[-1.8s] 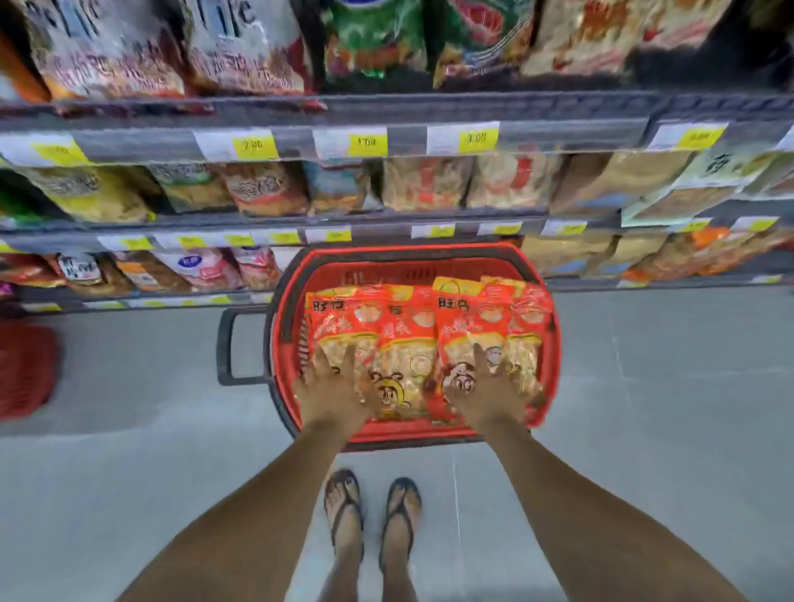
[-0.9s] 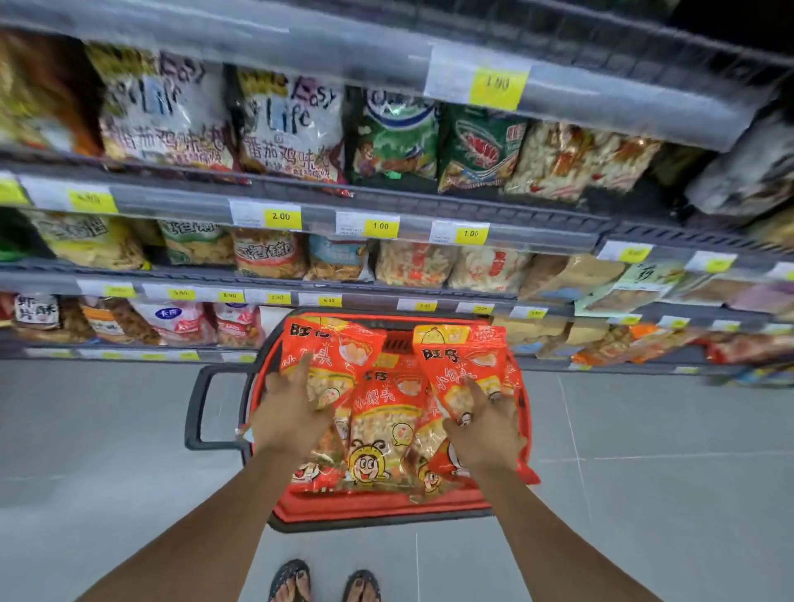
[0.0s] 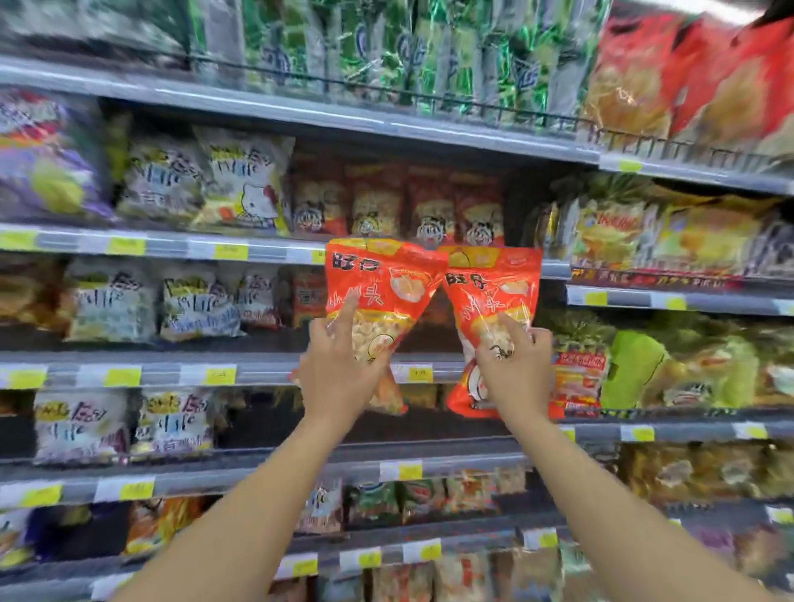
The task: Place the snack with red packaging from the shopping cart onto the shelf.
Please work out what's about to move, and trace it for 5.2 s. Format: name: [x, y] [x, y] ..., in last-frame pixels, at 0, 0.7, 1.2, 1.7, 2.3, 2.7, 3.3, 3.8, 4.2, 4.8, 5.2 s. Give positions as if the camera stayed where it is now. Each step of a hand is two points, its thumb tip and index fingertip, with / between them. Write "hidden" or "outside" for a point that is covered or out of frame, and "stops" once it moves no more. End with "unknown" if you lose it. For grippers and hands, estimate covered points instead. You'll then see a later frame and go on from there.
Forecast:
red snack bag with bee cartoon: [372, 317] [430, 209] [434, 199] [434, 208] [432, 211] [442, 208] stops
red snack bag with white cartoon: [494, 325] [503, 215] [481, 214] [478, 228] [479, 229] [489, 227] [489, 221] stops
left hand: [390, 348]/[354, 291] [441, 199]/[407, 186] [444, 200]/[416, 193] [448, 204]/[420, 223] [444, 200]/[400, 208] [453, 190]/[423, 206] [459, 335]/[435, 305] [419, 576]/[393, 538] outside outside outside
right hand: [483, 343]/[499, 316] [498, 190]/[504, 205] [476, 200]/[495, 195] [487, 197]/[514, 203] [487, 201]/[501, 211] [501, 193]/[528, 184] [466, 334]/[472, 313] [438, 581]/[446, 544] outside outside outside

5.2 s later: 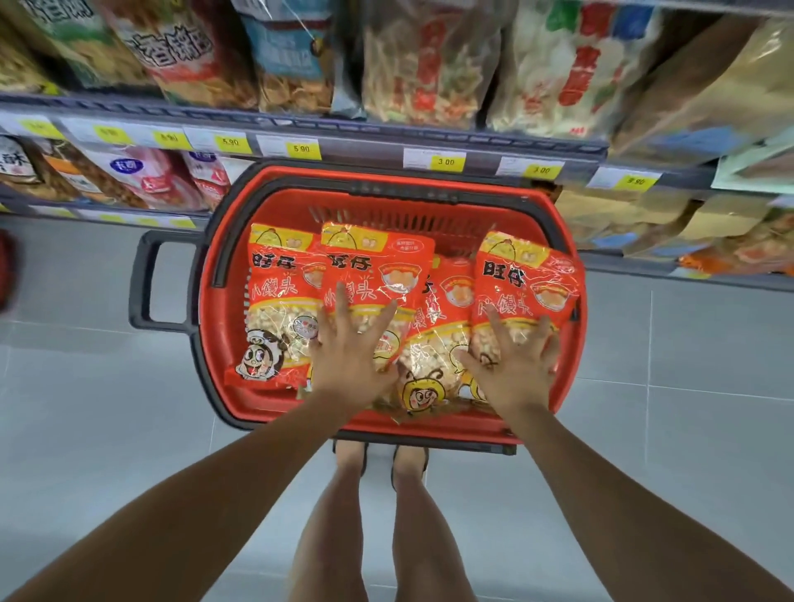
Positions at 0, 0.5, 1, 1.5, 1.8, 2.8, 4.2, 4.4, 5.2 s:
red snack bag with bee cartoon: [368, 304] [404, 305] hidden hidden hidden hidden hidden hidden hidden
red snack bag with bee cartoon: [519, 310] [514, 326] [585, 212] hidden hidden hidden hidden hidden hidden
left hand: [404, 363]/[391, 296] [392, 361]/[383, 302] [344, 316]/[321, 174] unknown
right hand: [458, 348]/[493, 305] [485, 362]/[488, 326] [536, 292]/[523, 217] unknown

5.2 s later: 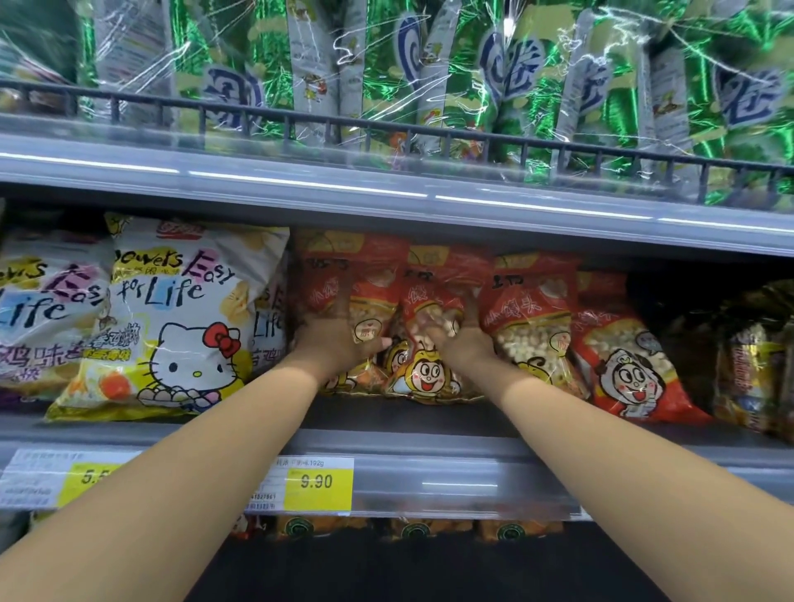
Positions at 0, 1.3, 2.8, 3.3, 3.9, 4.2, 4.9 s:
red snack bag with bee cartoon: [437, 323] [476, 331] stops
left hand: [389, 338]/[343, 278] outside unknown
right hand: [423, 322]/[465, 297] outside unknown

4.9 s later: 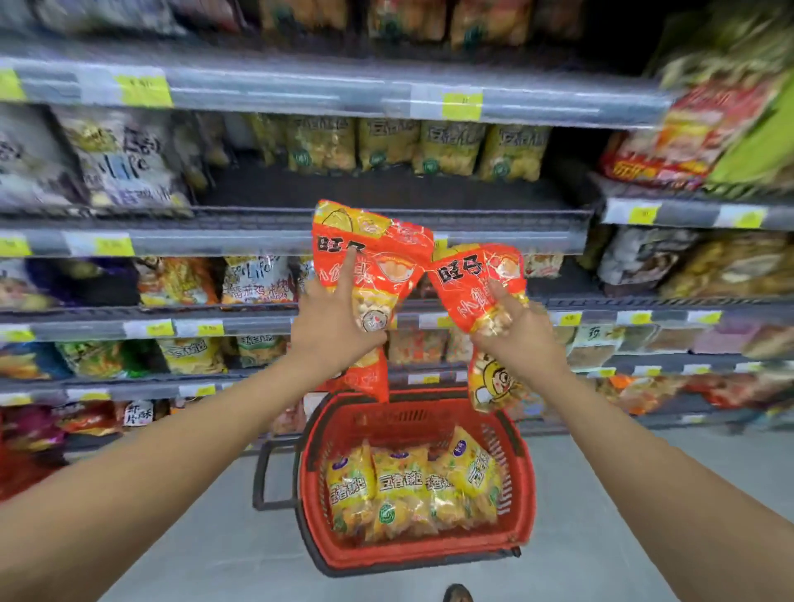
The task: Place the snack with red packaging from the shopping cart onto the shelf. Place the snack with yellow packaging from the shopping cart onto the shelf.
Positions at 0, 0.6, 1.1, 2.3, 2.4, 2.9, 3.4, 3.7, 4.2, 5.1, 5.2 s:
red snack bag with white cartoon: [362, 295] [334, 5] outside outside outside outside outside outside outside hidden hidden
red snack bag with bee cartoon: [486, 320] [559, 24] outside outside outside outside outside outside outside hidden hidden
left hand: [394, 333]/[349, 244] [392, 79]/outside outside outside outside outside outside outside [429, 162]/[397, 98] [382, 475]/[355, 439] [391, 477]/[365, 440]
right hand: [472, 332]/[495, 275] [525, 29]/outside outside outside outside outside outside outside [454, 177]/[480, 117] [429, 490]/[449, 468] [436, 487]/[450, 457]

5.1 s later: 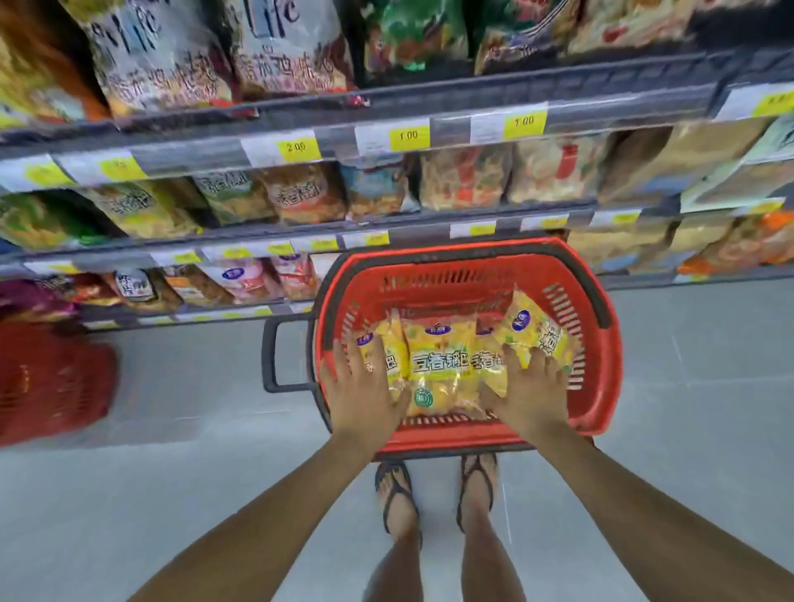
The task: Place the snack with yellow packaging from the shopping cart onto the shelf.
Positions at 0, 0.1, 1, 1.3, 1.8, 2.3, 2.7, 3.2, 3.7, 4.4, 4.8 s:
yellow rice crust snack bag: [442, 364] [442, 364] [447, 363] [447, 352] [414, 322] [386, 136] outside outside outside outside outside
yellow rice crust snack bag: [540, 335] [540, 335] [534, 339] [555, 331] [507, 304] [640, 98] outside outside outside outside outside
left hand: [412, 376]/[372, 327] [426, 372]/[389, 324] [469, 375]/[437, 323] [464, 368]/[440, 306] [438, 332]/[400, 261] [455, 194]/outside unknown
right hand: [479, 388]/[508, 357] [488, 378]/[509, 340] [529, 360]/[528, 308] [549, 356]/[562, 299] [493, 319]/[523, 257] [601, 100]/outside unknown

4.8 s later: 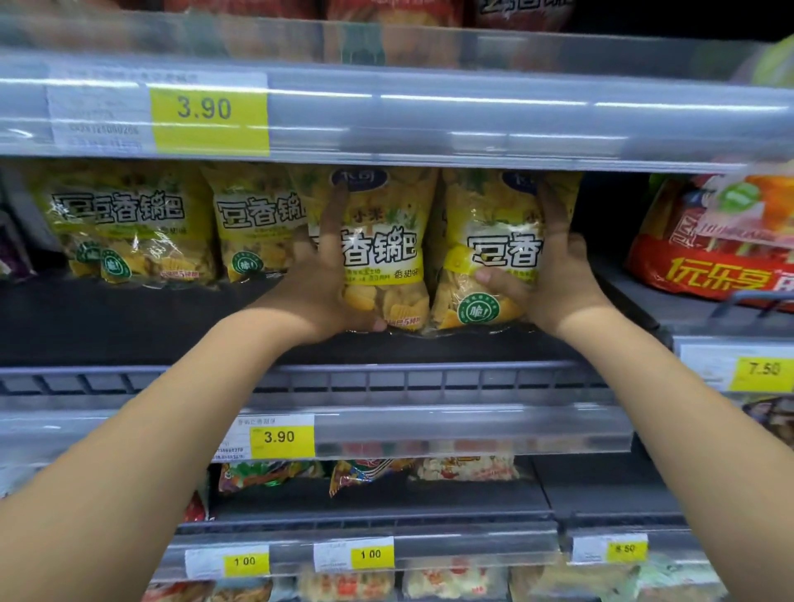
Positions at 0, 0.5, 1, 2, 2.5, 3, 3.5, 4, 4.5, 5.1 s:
yellow rice crust snack bag: outside outside outside outside outside outside outside outside [118, 255] [186, 231]
left hand: [387, 323]/[341, 175] [340, 349]/[293, 284] outside/[199, 573] outside outside outside outside outside outside [143, 288]/[74, 200]
right hand: [476, 272]/[544, 180] [400, 357]/[473, 294] outside/[300, 562] outside outside outside outside/[111, 525] outside/[171, 204] [104, 202]/[215, 225] [151, 273]/[246, 205]

